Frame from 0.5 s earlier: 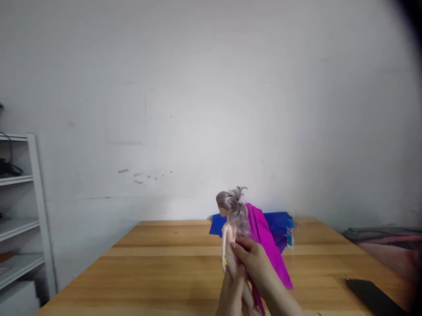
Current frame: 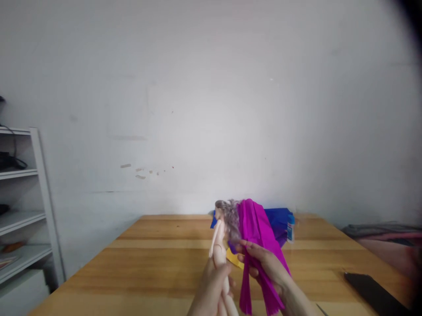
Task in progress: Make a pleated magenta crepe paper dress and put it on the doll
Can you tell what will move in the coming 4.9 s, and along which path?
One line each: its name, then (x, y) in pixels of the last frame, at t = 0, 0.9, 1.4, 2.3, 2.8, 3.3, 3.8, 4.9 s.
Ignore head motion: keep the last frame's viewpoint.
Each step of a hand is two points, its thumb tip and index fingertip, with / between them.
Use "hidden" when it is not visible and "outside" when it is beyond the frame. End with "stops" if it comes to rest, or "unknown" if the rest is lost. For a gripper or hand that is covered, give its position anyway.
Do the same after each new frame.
doll with gray-purple hair: (221, 259) (210, 280) (213, 278) (214, 282) stops
pleated magenta crepe paper strip: (254, 279) (248, 305) (248, 308) (247, 309) (244, 306) (241, 296) (242, 302) outside
left hand: (231, 263)/(224, 251) (215, 277)/(205, 264) (226, 292)/(216, 267) (227, 278)/(224, 262) (244, 291)/(237, 266) (238, 272)/(238, 270) (237, 270)/(236, 269) (242, 280)/(239, 271)
right hand: (246, 247)/(242, 243) (242, 274)/(240, 265) (241, 275)/(239, 267) (241, 275)/(239, 268) (240, 271)/(236, 266) (240, 273)/(238, 275) (239, 277)/(237, 276) (254, 270)/(253, 267)

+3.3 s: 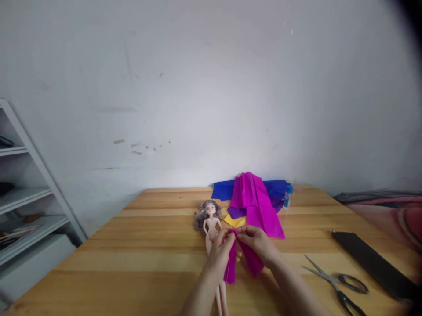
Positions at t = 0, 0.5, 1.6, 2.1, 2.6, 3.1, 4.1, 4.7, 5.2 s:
black-handled scissors: (335, 282) (335, 282) (335, 282) (338, 288) (336, 297) (300, 294) (241, 278) (239, 273) (241, 266)
pleated magenta crepe paper strip: (239, 252) (239, 256) (241, 274) (243, 277) (242, 273) (243, 270) (235, 254) (236, 257) (236, 259)
left hand: (236, 234)/(236, 232) (235, 233)/(234, 231) (240, 240)/(236, 233) (241, 261)/(241, 237) (241, 255)/(241, 244) (237, 253)/(241, 243) (230, 245)/(231, 228) unknown
right hand: (238, 235)/(236, 236) (237, 238)/(235, 237) (251, 232)/(250, 229) (350, 302)/(334, 284) outside/(334, 299) (305, 304)/(293, 280) (253, 275)/(242, 282) (244, 261)/(239, 272) (243, 259)/(243, 276)

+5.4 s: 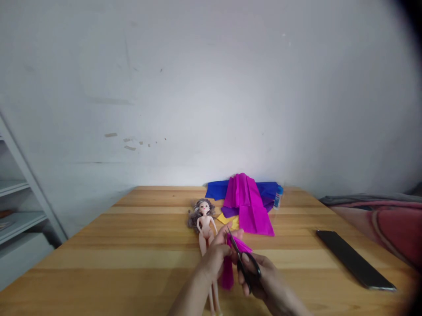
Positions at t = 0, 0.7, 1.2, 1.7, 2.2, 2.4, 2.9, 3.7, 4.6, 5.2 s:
black-handled scissors: (241, 259) (246, 256) (251, 258) (253, 257) (266, 260) (297, 262) (313, 255) stops
pleated magenta crepe paper strip: (230, 257) (234, 251) (236, 253) (236, 253) (230, 258) (228, 258) (231, 260) (234, 265) (233, 257) (238, 257)
pleated magenta crepe paper strip: hidden hidden hidden hidden (240, 263) (242, 262) (244, 265) (256, 261) (259, 271) (259, 271)
left hand: (233, 255)/(232, 224) (240, 244)/(241, 246) (240, 243)/(242, 245) (241, 244)/(242, 245) (238, 241)/(237, 238) (234, 239)/(233, 233) (237, 241)/(235, 235) (238, 241)/(236, 238) (236, 233)/(235, 232) (239, 237)/(236, 237)
right hand: (243, 253)/(237, 269) (246, 251)/(239, 262) (247, 250)/(245, 269) (249, 254)/(250, 275) (260, 259)/(260, 258) (297, 268)/(298, 270) (266, 241)/(264, 245) (250, 244)/(250, 247) (239, 244)/(240, 250) (240, 243)/(242, 246)

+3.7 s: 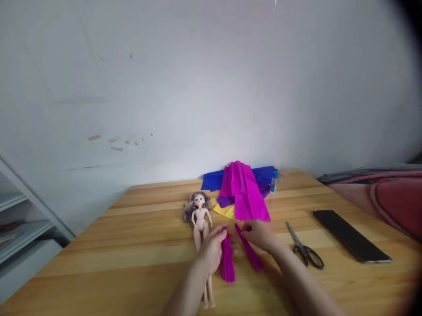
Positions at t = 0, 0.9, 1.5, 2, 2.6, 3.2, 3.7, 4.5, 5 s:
pleated magenta crepe paper strip: (227, 256) (226, 249) (231, 248) (233, 247) (230, 253) (227, 253) (230, 255) (226, 251) (225, 247)
pleated magenta crepe paper strip: (249, 249) (251, 259) stops
right hand: (244, 233)/(244, 236) (233, 234)/(234, 240) (233, 233)/(236, 236) (229, 236)/(231, 230) (232, 242)/(232, 235) (235, 239)/(233, 231) stops

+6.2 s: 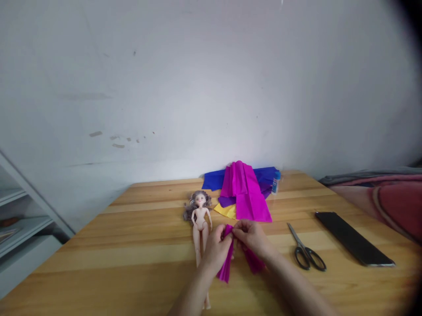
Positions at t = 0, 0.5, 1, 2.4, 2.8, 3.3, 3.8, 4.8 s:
pleated magenta crepe paper strip: (253, 259) (253, 259) (253, 259) (247, 247) (243, 250) (236, 255) (238, 254) (233, 258)
right hand: (232, 230)/(236, 233) (235, 233)/(237, 235) (237, 232)/(238, 234) (241, 232)/(243, 235) (235, 234)/(239, 236) (232, 240)/(235, 240) (232, 237)/(236, 234) (239, 243)/(235, 232)

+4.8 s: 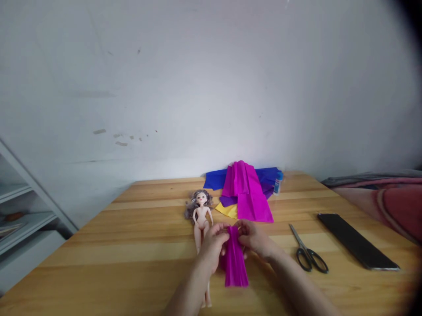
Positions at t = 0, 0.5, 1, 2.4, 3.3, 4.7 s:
pleated magenta crepe paper strip: (235, 257) (228, 261) (232, 255) (229, 248) stops
left hand: (230, 235)/(229, 228) (231, 235)/(230, 229) (241, 241)/(238, 232) (233, 235)/(232, 234) (235, 236)/(234, 232) (232, 231)/(230, 230)
right hand: (240, 242)/(236, 232) (235, 233)/(236, 233) (238, 228)/(242, 230) (240, 232)/(242, 232) (233, 230)/(240, 231) (244, 232)/(242, 233)

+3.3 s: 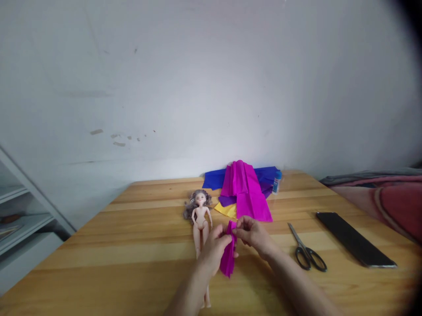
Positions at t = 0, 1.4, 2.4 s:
pleated magenta crepe paper strip: (229, 249) (228, 247) (248, 273)
left hand: (234, 236)/(233, 232) (231, 231)/(229, 230) (223, 241)/(221, 241)
right hand: (232, 230)/(239, 231) (243, 232)/(241, 233) (252, 232)/(257, 240)

